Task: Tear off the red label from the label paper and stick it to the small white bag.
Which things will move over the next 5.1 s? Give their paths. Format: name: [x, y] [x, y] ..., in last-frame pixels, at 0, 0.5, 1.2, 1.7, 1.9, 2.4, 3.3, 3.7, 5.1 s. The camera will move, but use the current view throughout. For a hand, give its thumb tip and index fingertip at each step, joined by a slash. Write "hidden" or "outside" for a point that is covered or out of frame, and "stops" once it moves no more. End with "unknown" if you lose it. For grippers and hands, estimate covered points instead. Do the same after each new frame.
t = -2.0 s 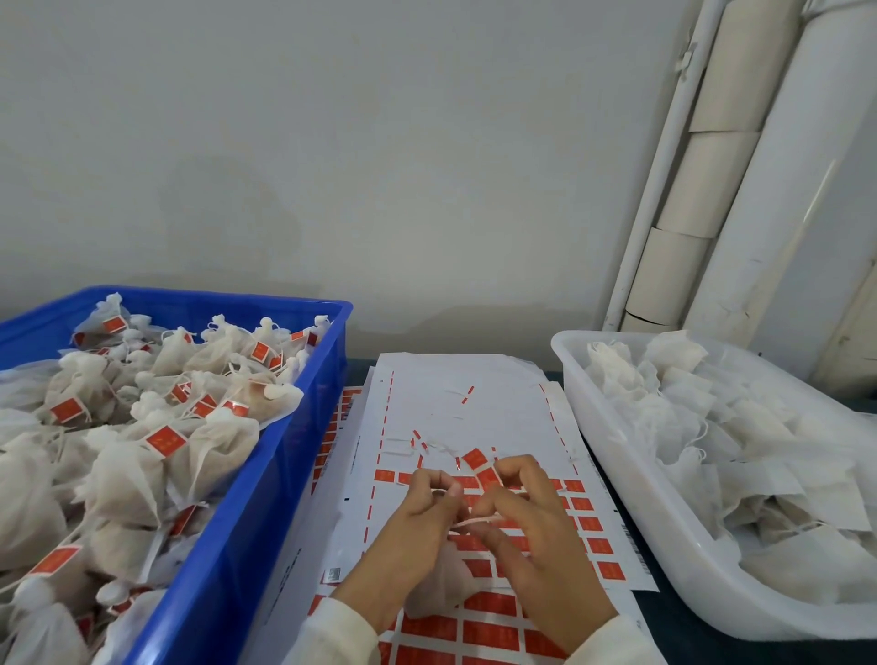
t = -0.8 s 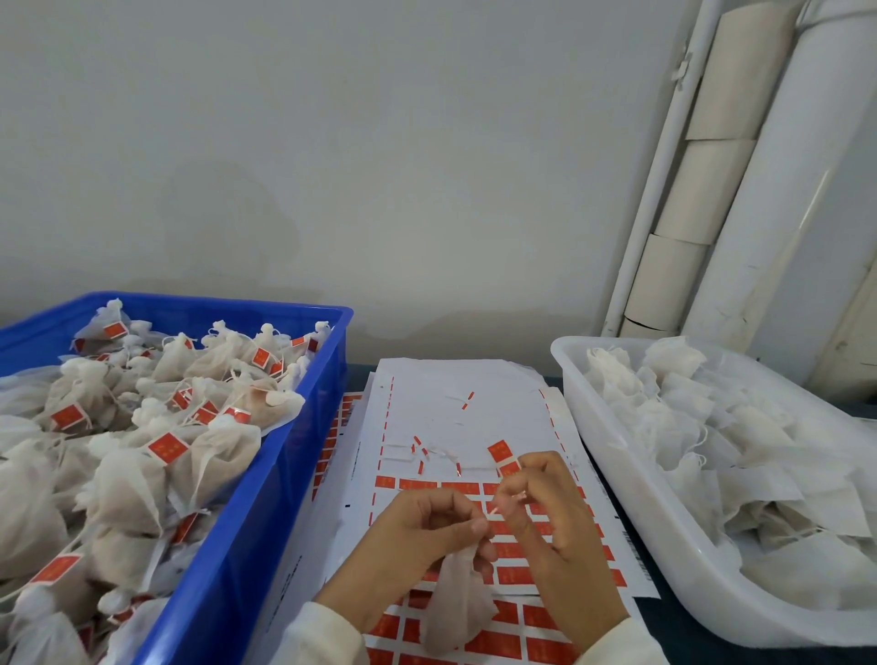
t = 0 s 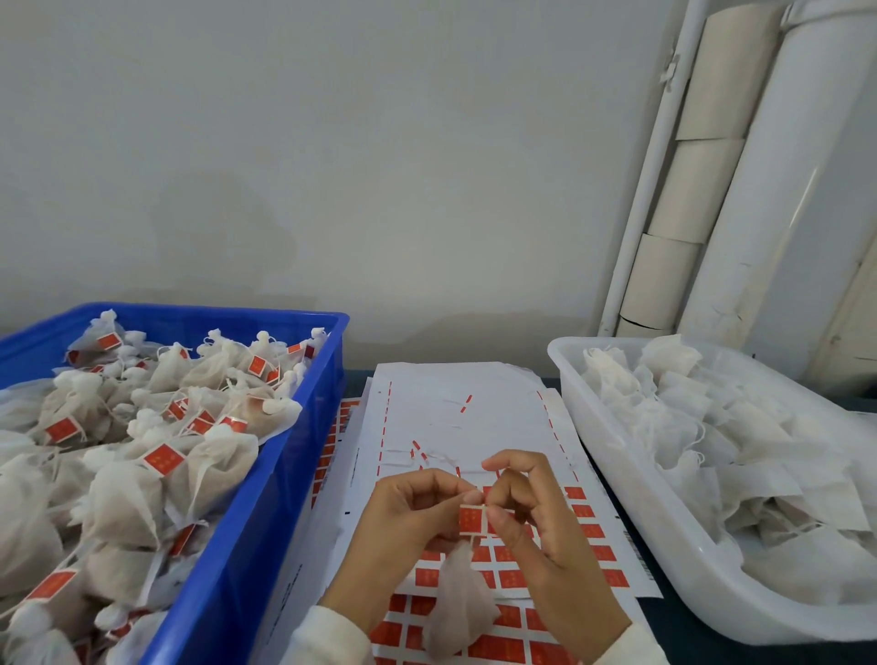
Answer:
left hand: [477, 498]/[482, 496] [472, 494]/[477, 496] [472, 494]/[476, 496] [471, 493]/[475, 495] [474, 494]/[475, 495] [476, 486]/[477, 488] [483, 506]/[474, 493] [459, 489]/[473, 501] [491, 512]/[487, 508]
right hand: [479, 498]/[479, 470] [469, 500]/[467, 474] [468, 500]/[468, 474] [469, 501]/[466, 474] [467, 504]/[469, 472] [462, 503]/[469, 466] [480, 498]/[482, 504] [486, 507]/[475, 473] [481, 515]/[465, 482]

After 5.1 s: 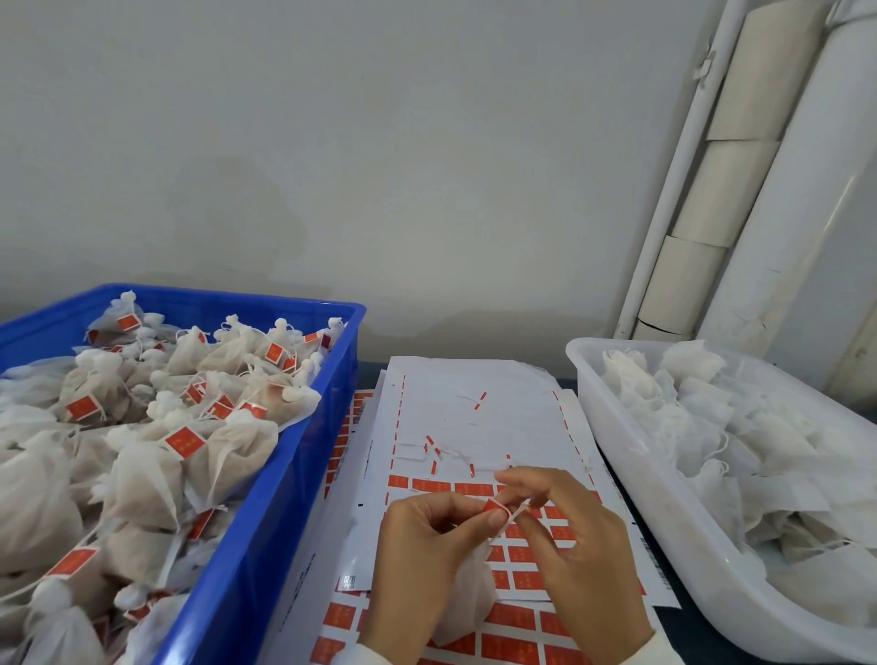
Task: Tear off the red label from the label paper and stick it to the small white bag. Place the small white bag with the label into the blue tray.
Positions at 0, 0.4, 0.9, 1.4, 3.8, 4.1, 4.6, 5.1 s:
small white drawstring bag: [469, 596] [470, 596] [471, 599] [467, 599] [79, 478] stops
red label: [495, 509] [495, 509] [493, 511] [481, 501] [147, 427] stops
small white drawstring bag: hidden hidden hidden hidden hidden hidden [720, 498] [728, 416]
left hand: [511, 511]/[508, 507] [508, 510]/[505, 516] [506, 509]/[503, 512] [491, 503]/[484, 502] [405, 433]/[429, 434] [392, 453]/[411, 452] [398, 463]/[420, 460] [407, 461]/[429, 458]
right hand: [501, 513]/[488, 479] [502, 499]/[502, 499] [499, 511]/[504, 480] [501, 487]/[500, 489] [369, 344]/[362, 344] [777, 475]/[769, 473] [697, 491]/[736, 491] [751, 380]/[773, 407]

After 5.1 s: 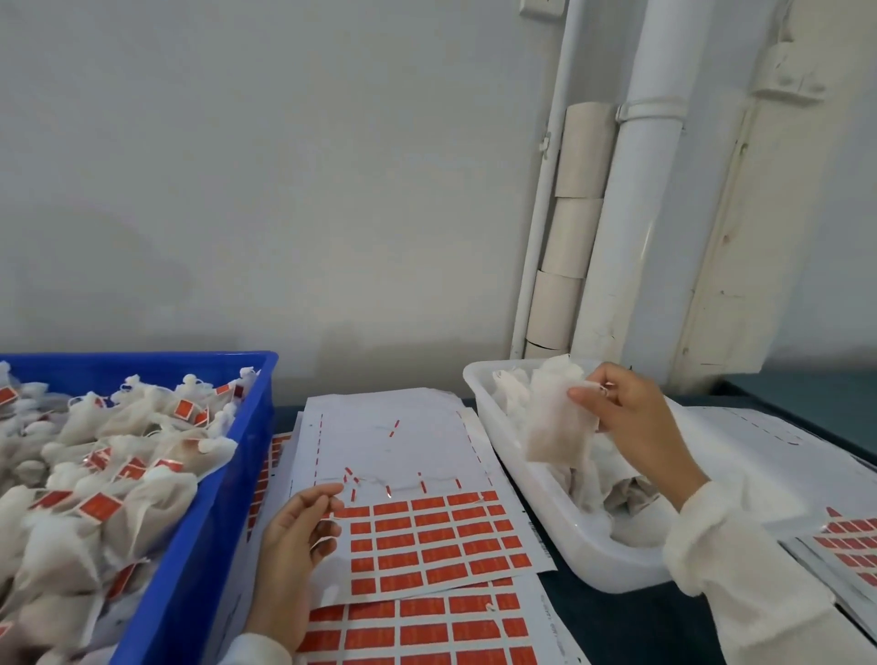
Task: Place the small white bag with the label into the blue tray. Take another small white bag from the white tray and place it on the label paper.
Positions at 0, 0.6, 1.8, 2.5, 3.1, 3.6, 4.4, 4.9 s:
small white drawstring bag: [559, 414] [387, 538] [377, 558] [367, 558] [353, 554] [368, 591] [374, 581] [361, 571]
left hand: [320, 492]/[341, 486] [375, 504]/[372, 485] [395, 503]/[391, 506] [378, 508]/[371, 514] [364, 491]/[381, 518] [386, 529]/[400, 527] [391, 524]/[393, 534] [371, 517]/[378, 544]
right hand: [569, 386]/[585, 403] [387, 497]/[397, 511] [404, 506]/[401, 520] [432, 500]/[440, 515] [398, 522]/[393, 529] [386, 537]/[377, 549] [397, 524]/[394, 530] [425, 513]/[426, 527]

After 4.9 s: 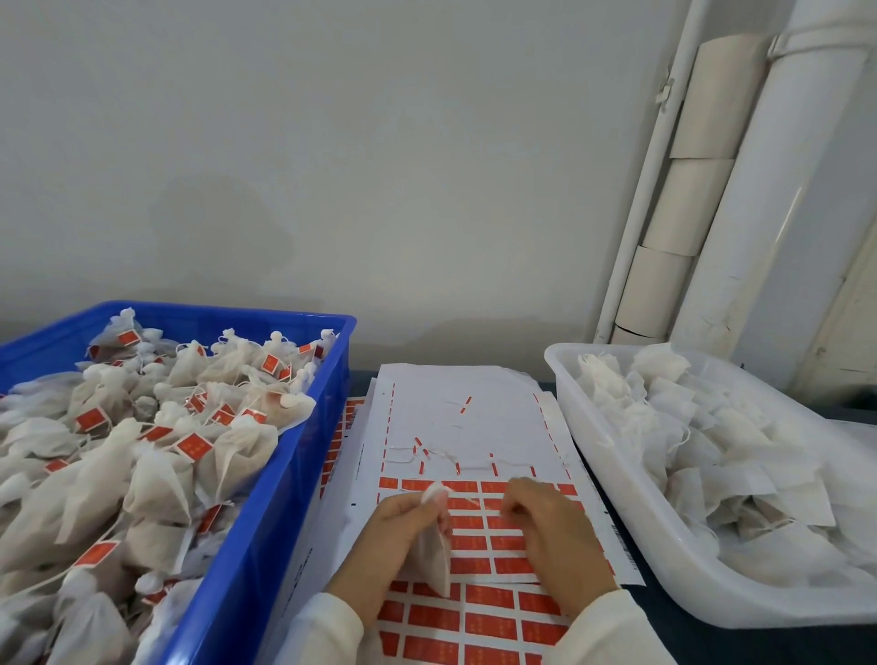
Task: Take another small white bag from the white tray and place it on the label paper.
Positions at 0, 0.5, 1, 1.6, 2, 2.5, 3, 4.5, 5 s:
small white drawstring bag: [432, 546] [444, 560] [450, 565] [453, 557] [452, 557] [452, 560] [451, 559] [451, 560] [453, 569]
left hand: [445, 492]/[450, 522] [458, 514]/[475, 503] [465, 497]/[483, 533] [452, 512]/[475, 513] [455, 517]/[465, 513] [461, 511]/[465, 513] [458, 513]/[447, 492] [453, 518]/[463, 515] [463, 530]/[459, 522]
right hand: [501, 497]/[502, 512] [464, 511]/[454, 528] [466, 510]/[459, 516] [466, 506]/[466, 506] [468, 515]/[460, 513] [466, 516]/[459, 522] [468, 506]/[459, 513] [454, 514]/[456, 517] [464, 531]/[463, 537]

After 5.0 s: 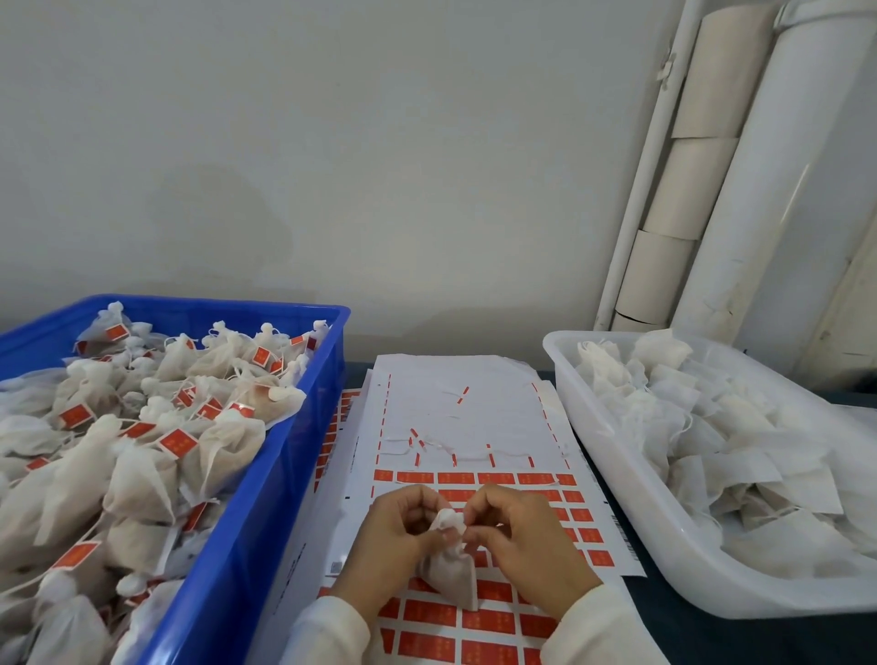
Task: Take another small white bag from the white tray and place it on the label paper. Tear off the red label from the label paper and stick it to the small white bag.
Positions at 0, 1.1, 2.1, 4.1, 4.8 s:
small white drawstring bag: [449, 564] [446, 556] [448, 551] [346, 553] [359, 567]
left hand: [460, 523]/[455, 515] [455, 507]/[460, 505] [464, 507]/[462, 491] [347, 501]/[340, 512] [369, 455]/[381, 479]
right hand: [461, 524]/[459, 531] [457, 505]/[464, 500] [457, 507]/[453, 509] [412, 562]/[434, 489] [423, 532]/[435, 495]

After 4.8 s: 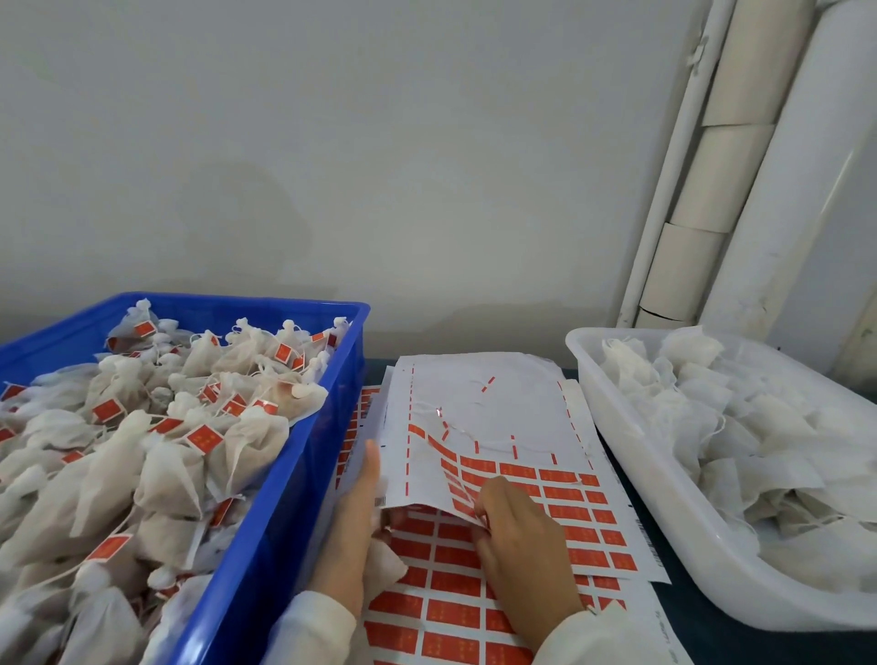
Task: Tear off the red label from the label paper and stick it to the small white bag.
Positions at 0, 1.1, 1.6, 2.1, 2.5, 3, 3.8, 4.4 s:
small white drawstring bag: [381, 565] [409, 581] [411, 580] [410, 579] [408, 582] [403, 583] [379, 617] [445, 571]
red label: [463, 507] [459, 515] [461, 517] [457, 516] [468, 521] [484, 525] [518, 492] [514, 457]
left hand: [390, 453]/[403, 477] [451, 507]/[426, 485] [450, 509]/[424, 484] [446, 508]/[419, 485] [441, 507]/[414, 485] [436, 504]/[415, 494] [455, 523]/[449, 562] [456, 514]/[452, 485]
right hand: [445, 532]/[457, 494] [442, 515]/[451, 525] [458, 504]/[461, 516] [445, 510]/[455, 513] [462, 505]/[460, 515] [481, 495]/[479, 508] [535, 479]/[520, 492] [534, 468]/[512, 470]

